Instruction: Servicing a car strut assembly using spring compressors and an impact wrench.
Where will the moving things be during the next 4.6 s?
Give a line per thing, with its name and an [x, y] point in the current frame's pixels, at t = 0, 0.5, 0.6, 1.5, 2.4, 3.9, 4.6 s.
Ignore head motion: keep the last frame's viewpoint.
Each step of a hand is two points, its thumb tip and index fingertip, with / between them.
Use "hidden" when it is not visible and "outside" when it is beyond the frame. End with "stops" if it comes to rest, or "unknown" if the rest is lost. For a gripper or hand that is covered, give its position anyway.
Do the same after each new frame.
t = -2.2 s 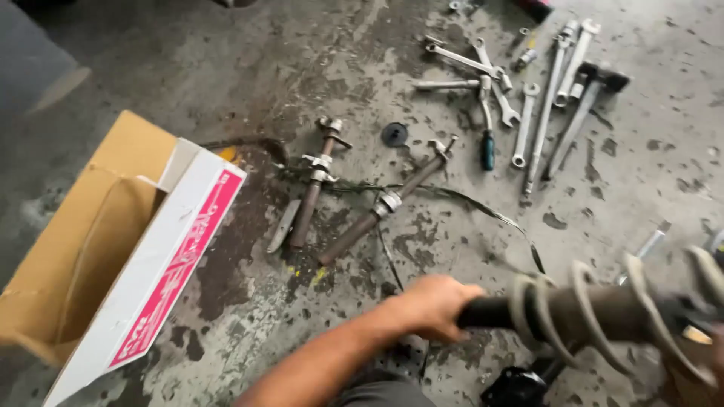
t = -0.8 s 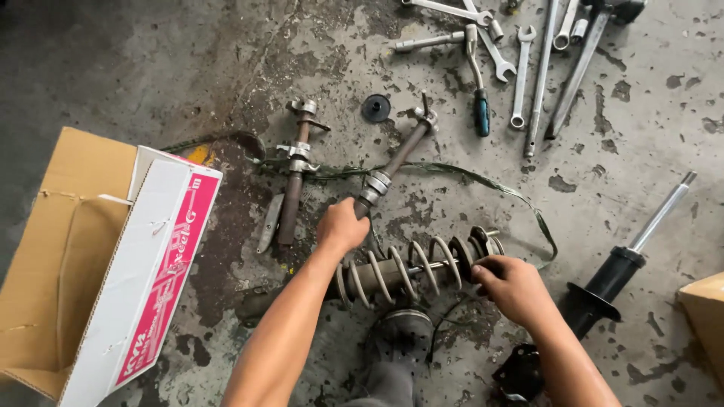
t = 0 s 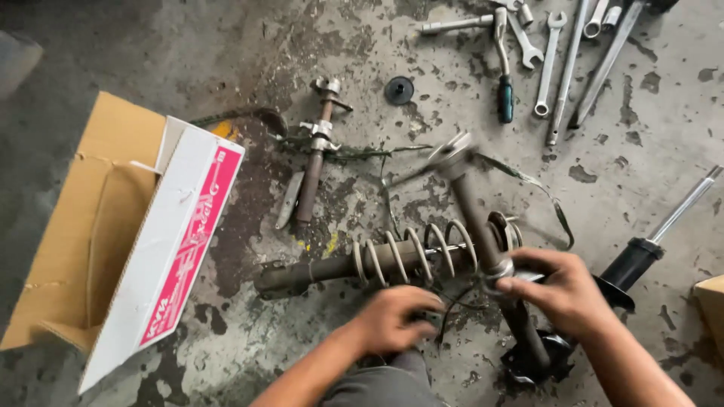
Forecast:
old strut assembly with coil spring: [382, 260] [375, 277] [370, 261] [381, 236] stops
metal spring compressor: [493, 267] [477, 352] [473, 360] [436, 307] [451, 309] [464, 306] [462, 305]
left hand: [425, 328]/[426, 304] [335, 270]/[346, 274] [336, 246]/[341, 251] [362, 283]/[362, 284] [395, 273]/[404, 280] [441, 294]/[439, 290] [445, 297]/[442, 291]
right hand: [496, 290]/[490, 267] [468, 365]/[466, 344] [465, 382]/[466, 354] [434, 325]/[442, 302] [454, 334]/[473, 294] [451, 324]/[469, 268] [453, 323]/[465, 288]

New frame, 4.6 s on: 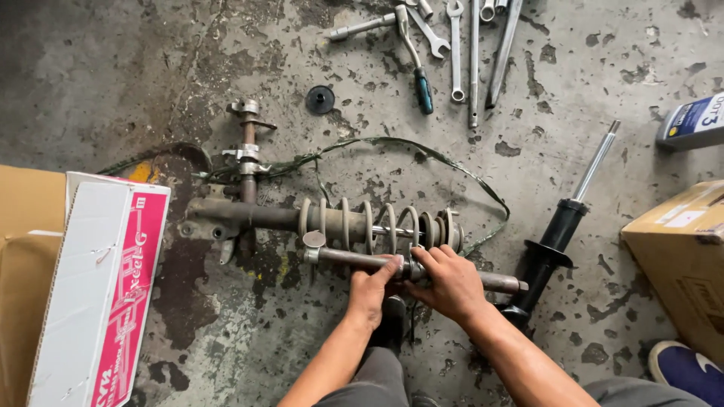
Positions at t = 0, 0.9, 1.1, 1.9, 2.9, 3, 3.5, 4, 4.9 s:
metal spring compressor: [409, 268] [413, 265] [411, 263] [418, 261] stops
left hand: [399, 263]/[397, 259] [405, 271]/[397, 252] [400, 268]/[390, 252] [413, 265]/[403, 244] [417, 267]/[405, 244] [413, 264]/[402, 242] [417, 270]/[397, 240] [412, 264]/[401, 247] [416, 264]/[403, 241]
right hand: [410, 287]/[414, 251] [415, 286]/[415, 246] [415, 285]/[414, 246] [422, 283]/[421, 243] [440, 266]/[420, 242] stops

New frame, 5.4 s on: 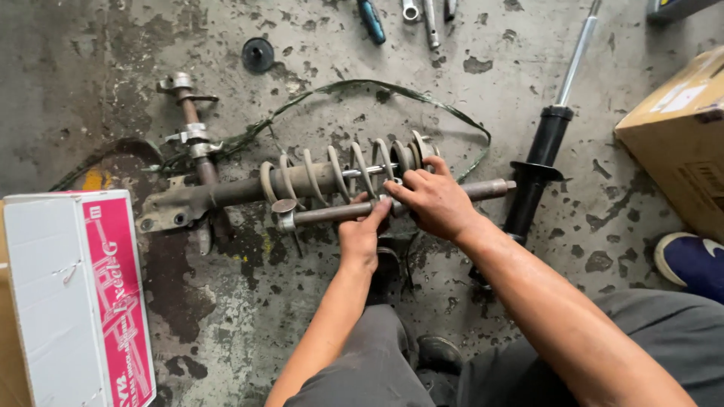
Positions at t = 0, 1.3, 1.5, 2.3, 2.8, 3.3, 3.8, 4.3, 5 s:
left hand: [386, 210]/[371, 196] [382, 209]/[371, 197] [382, 211]/[369, 193] [384, 207]/[375, 194] [379, 205]/[371, 191] [382, 208]/[368, 189] [381, 205]/[369, 195] [355, 201]/[367, 203] [361, 200]/[373, 200]
right hand: [412, 203]/[389, 187] [410, 204]/[394, 185] [411, 203]/[395, 185] [413, 205]/[397, 188] [411, 204]/[394, 188] [412, 204]/[393, 187] [497, 165]/[498, 146] [510, 175]/[499, 180] [515, 179]/[510, 187]

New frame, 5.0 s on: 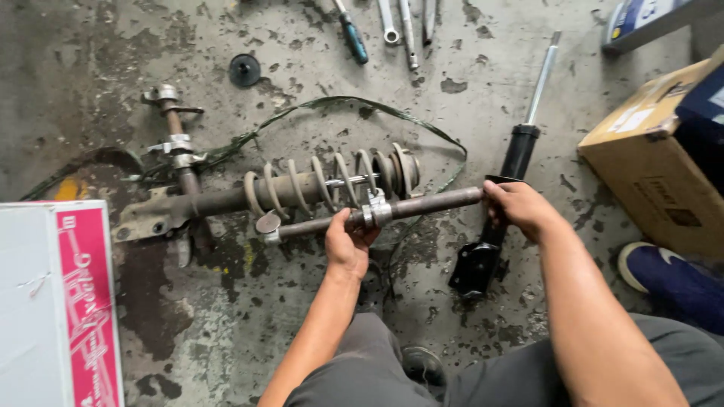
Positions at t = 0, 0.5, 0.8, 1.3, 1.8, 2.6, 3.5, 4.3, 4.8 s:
right hand: [490, 184]/[486, 193] [489, 175]/[485, 190] [484, 175]/[479, 179] [478, 179]/[470, 183] [481, 175]/[472, 182] [467, 181]/[465, 198] [479, 173]/[472, 196] [471, 170]/[473, 195] [475, 180]/[477, 200]

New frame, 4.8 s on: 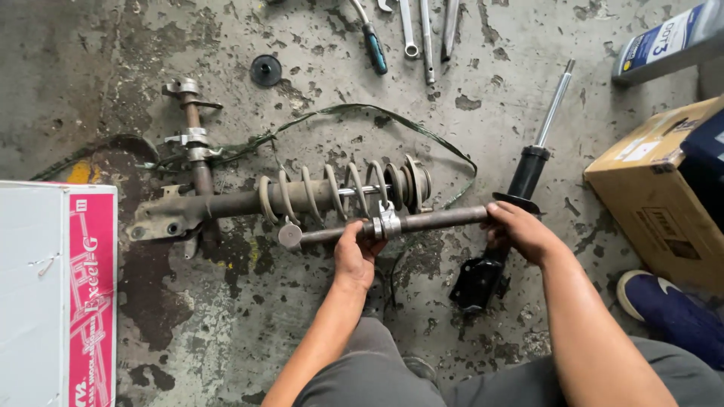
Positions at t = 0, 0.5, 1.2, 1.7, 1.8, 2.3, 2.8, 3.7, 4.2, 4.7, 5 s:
metal spring compressor: [388, 226] [391, 226] [389, 231] [384, 232] [382, 236] [380, 238] [383, 240] [357, 252] [353, 248] [349, 244] [346, 242]
metal spring compressor: [197, 151] [197, 151] [197, 151] [197, 151] [197, 151] [197, 151] [197, 151] [197, 151] [163, 125] [211, 53] [300, 56]
left hand: [359, 223]/[366, 221] [379, 235]/[368, 219] [376, 225]/[375, 225] [373, 230]/[374, 233] [373, 233]/[372, 231] [369, 237]/[369, 237] [368, 236]/[371, 234] [331, 261]/[331, 267] [195, 115]/[166, 113] [244, 61]/[231, 41] [288, 40]/[276, 35]
right hand: [492, 201]/[492, 221] [492, 208]/[490, 226] [485, 219]/[484, 237] [480, 221]/[477, 237] [479, 221]/[479, 240] [474, 229]/[475, 247] [479, 208]/[496, 214] [381, 91]/[381, 65] [401, 176]/[411, 146] [395, 206]/[397, 184] [385, 101]/[398, 75]

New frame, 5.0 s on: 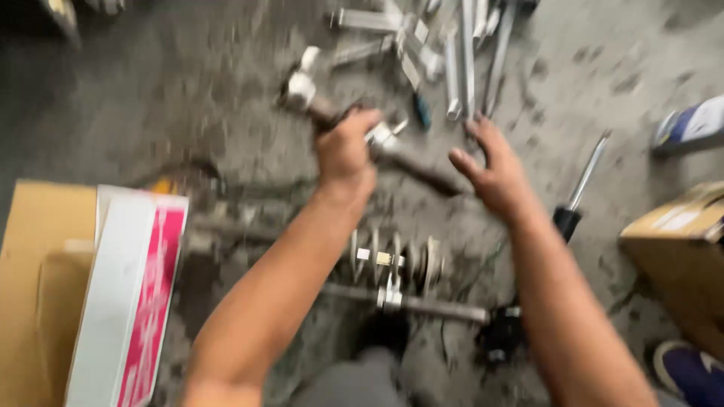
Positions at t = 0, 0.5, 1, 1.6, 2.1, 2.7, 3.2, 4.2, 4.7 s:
metal spring compressor: [379, 138] [412, 209] [368, 197] [373, 220] [362, 239] [382, 262] [385, 262] [384, 229] [396, 215]
left hand: [372, 126]/[362, 121] [323, 210]/[318, 156] [319, 208]/[322, 193] [332, 233]/[342, 221] [336, 256]/[329, 250] [354, 274]/[351, 265] [356, 273]/[354, 266] [347, 242]/[348, 230] [344, 218]/[351, 188]
right hand: [446, 178]/[461, 155] [429, 226]/[422, 184] [383, 229]/[377, 212] [435, 219]/[442, 217] [519, 193]/[511, 215] [567, 228]/[560, 234] [587, 235]/[577, 242] [450, 242]/[442, 204] [428, 243]/[429, 221]

